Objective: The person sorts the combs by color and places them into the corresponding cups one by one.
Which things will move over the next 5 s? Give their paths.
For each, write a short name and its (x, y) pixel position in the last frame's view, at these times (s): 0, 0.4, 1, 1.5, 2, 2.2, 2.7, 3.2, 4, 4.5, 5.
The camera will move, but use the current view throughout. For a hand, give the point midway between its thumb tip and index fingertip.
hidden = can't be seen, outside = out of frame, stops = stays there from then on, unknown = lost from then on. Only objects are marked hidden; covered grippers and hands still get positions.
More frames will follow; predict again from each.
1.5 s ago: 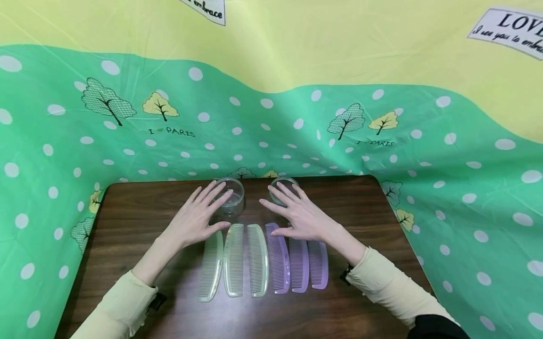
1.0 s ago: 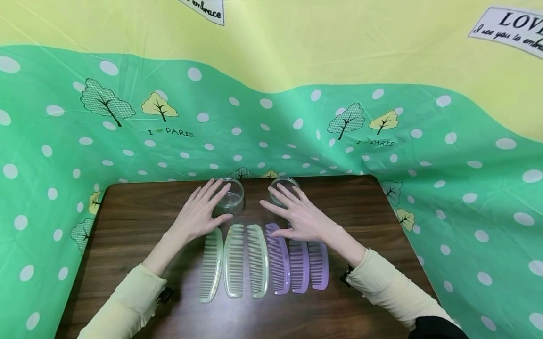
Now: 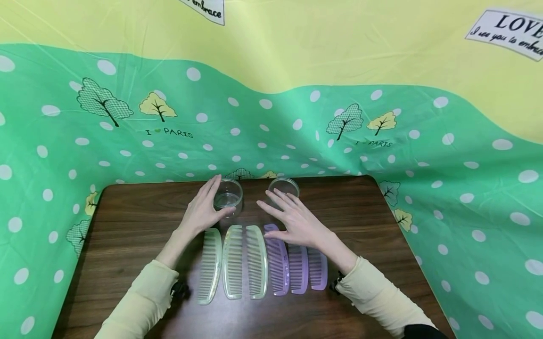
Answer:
right hand: (269, 220) (268, 220) (264, 224) (262, 231) (259, 241) (259, 244) (258, 246) (258, 247) (260, 246) (261, 246) (264, 234)

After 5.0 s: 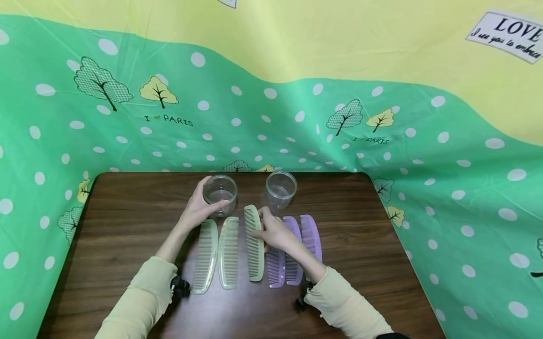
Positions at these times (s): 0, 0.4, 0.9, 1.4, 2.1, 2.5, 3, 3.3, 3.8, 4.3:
pale green comb: (254, 243) (254, 231) (254, 213) (252, 198) (251, 183) (249, 177) (243, 170) (238, 167) (234, 168) (229, 174)
right hand: (262, 226) (265, 215) (267, 200) (266, 187) (266, 174) (263, 168) (258, 161) (252, 159) (247, 160) (241, 163)

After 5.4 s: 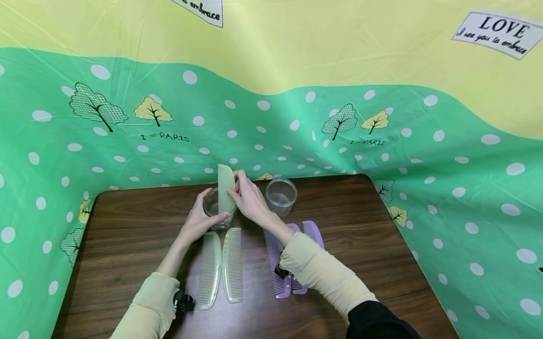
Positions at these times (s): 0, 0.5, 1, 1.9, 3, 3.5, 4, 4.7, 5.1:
right hand: (236, 183) (237, 186) (238, 188) (241, 190) (244, 200) (246, 208) (244, 218) (240, 236) (238, 240)

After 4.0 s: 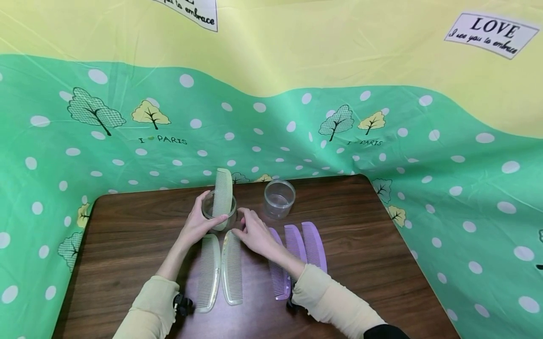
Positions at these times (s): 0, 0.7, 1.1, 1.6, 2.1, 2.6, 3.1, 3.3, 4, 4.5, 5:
right hand: (243, 220) (239, 237) (237, 242) (237, 244) (237, 246) (239, 249) (240, 248) (241, 247) (239, 242) (240, 240) (240, 236)

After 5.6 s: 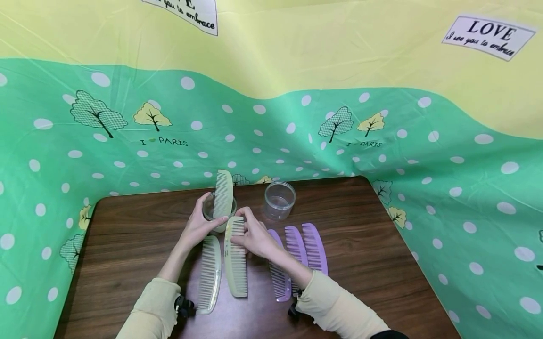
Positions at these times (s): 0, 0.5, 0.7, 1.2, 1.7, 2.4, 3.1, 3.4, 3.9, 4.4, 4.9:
pale green comb: (235, 257) (235, 248) (234, 245) (230, 236) (230, 221) (230, 207) (229, 193) (228, 187) (226, 182) (222, 186) (221, 192)
right hand: (241, 229) (241, 221) (240, 218) (237, 209) (238, 193) (240, 180) (240, 167) (240, 160) (241, 155) (236, 161) (231, 167)

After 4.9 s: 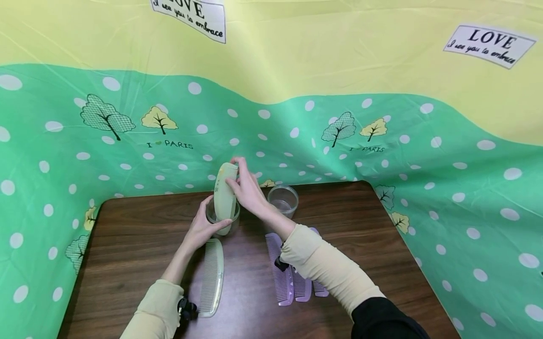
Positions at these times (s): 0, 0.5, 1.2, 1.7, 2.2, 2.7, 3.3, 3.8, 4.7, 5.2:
right hand: (235, 170) (234, 175) (236, 181) (243, 183) (246, 193) (250, 204) (249, 223) (241, 237) (225, 258) (219, 263)

